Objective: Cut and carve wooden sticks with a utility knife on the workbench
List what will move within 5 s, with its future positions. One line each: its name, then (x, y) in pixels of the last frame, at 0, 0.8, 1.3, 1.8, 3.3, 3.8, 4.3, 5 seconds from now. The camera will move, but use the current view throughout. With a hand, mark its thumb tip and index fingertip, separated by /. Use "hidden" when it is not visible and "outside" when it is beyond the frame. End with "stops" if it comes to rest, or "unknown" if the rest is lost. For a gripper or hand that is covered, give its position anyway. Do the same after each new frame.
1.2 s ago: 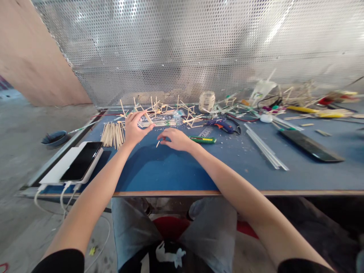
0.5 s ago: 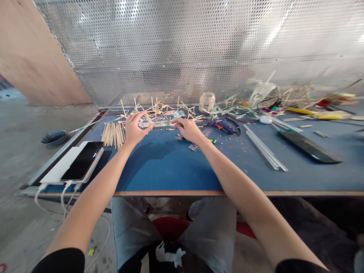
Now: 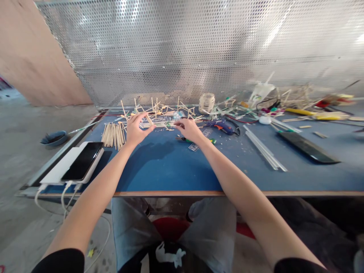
clear plastic ruler: (194, 146) (194, 146) (194, 146) (194, 146) (187, 134) stops
green utility knife: (199, 140) (199, 140) (198, 141) (215, 140) (221, 146) stops
right hand: (177, 127)/(173, 124) (177, 128)/(175, 124) (193, 144)/(192, 139) (203, 139)/(202, 132) (184, 110)/(187, 107) (189, 108)/(188, 107) (188, 108)/(184, 112) (186, 109)/(183, 111)

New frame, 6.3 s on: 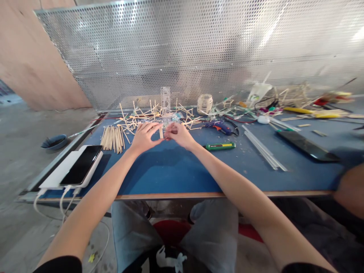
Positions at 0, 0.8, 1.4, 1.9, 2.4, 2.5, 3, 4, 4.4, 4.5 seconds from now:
clear plastic ruler: (166, 108) (163, 110) (166, 110) (166, 110) (167, 111) (166, 111) (165, 110) (166, 112) (171, 100) (165, 106)
short wooden stick: (160, 133) (161, 133) (161, 133) (161, 133) (161, 133) (161, 133) (161, 133) (161, 132) (153, 125) (148, 122)
left hand: (163, 139)/(164, 124) (163, 140)/(163, 124) (164, 139)/(162, 126) (164, 140)/(162, 122) (164, 140)/(162, 121) (164, 140)/(162, 122) (164, 140)/(162, 121) (163, 141)/(162, 125) (158, 133)/(150, 116) (154, 129)/(143, 113)
right hand: (164, 134)/(168, 130) (162, 135)/(163, 136) (161, 135)/(162, 137) (161, 136)/(163, 138) (161, 136)/(163, 138) (161, 136)/(163, 139) (161, 136)/(163, 138) (161, 136)/(164, 141) (178, 122)/(173, 124) (180, 123)/(175, 124)

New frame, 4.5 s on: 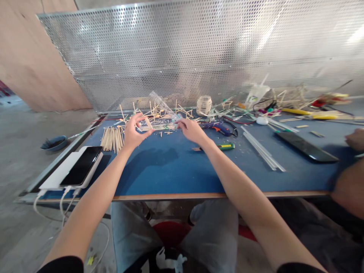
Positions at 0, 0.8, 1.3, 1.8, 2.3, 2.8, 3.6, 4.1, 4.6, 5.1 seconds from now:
clear plastic ruler: (165, 108) (172, 147) (169, 149) (173, 148) (212, 138) (223, 143) stops
short wooden stick: (148, 124) (164, 136) (159, 133) (155, 130) (159, 133) (167, 146) (165, 151) (163, 153) stops
short wooden stick: hidden hidden hidden hidden hidden (169, 146) (173, 149) (178, 153) stops
left hand: (154, 130)/(143, 114) (168, 143)/(165, 129) (162, 139)/(159, 127) (159, 136)/(155, 125) (163, 140)/(159, 128) (167, 154)/(168, 140) (166, 152)/(165, 152) (166, 154)/(163, 154) (166, 150)/(165, 151) (167, 147)/(171, 148)
right hand: (180, 124)/(175, 125) (166, 133)/(168, 139) (166, 147)/(163, 141) (177, 146)/(175, 144) (202, 132)/(200, 132) (171, 146)/(168, 146) (175, 151)/(174, 150) (174, 154)/(176, 154) (175, 150)/(179, 151) (183, 152)/(178, 151)

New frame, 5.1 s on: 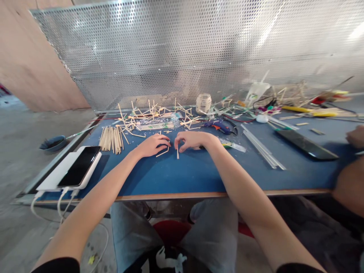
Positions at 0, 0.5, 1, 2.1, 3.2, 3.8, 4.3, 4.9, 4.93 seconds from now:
left hand: (167, 147)/(170, 147) (166, 147)/(168, 148) (164, 144)/(163, 144) (165, 154)/(159, 156) (165, 153)/(161, 156) stops
right hand: (183, 151)/(177, 150) (177, 153)/(177, 153) (175, 153)/(176, 152) stops

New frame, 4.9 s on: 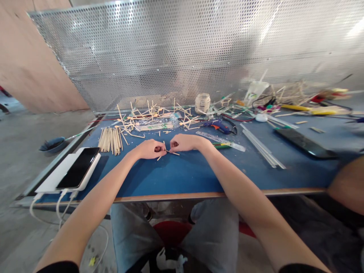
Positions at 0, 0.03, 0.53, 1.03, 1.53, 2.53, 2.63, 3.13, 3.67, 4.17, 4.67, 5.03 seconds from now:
left hand: (165, 153)/(161, 155) (165, 153)/(161, 154) (160, 143)/(157, 145) (161, 143)/(161, 143) (161, 143)/(161, 143) (158, 120)/(161, 120) (159, 122)/(162, 122) (161, 130)/(161, 127) (158, 126)/(159, 123) (159, 123)/(159, 123) (157, 122)/(159, 122) (160, 129)/(159, 126)

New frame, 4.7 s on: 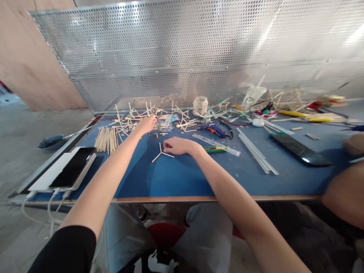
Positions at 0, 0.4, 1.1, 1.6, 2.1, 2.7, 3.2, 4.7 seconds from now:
long wooden stick: (119, 136) (119, 136) (121, 142) (121, 147) (142, 145) (155, 116) (172, 87) (167, 91)
left hand: (154, 123)/(156, 124) (157, 130)/(156, 127) (122, 140)/(120, 142) (123, 150)/(119, 151) (137, 151)/(134, 154) (132, 120)/(137, 122) (175, 146)/(175, 141) (158, 123)/(157, 121)
right hand: (166, 150)/(167, 151) (166, 151)/(166, 151) (165, 151)/(166, 151) (165, 151)/(167, 151) (159, 140)/(155, 132) (174, 121)/(171, 126) (182, 111)/(177, 114) (180, 111)/(175, 117)

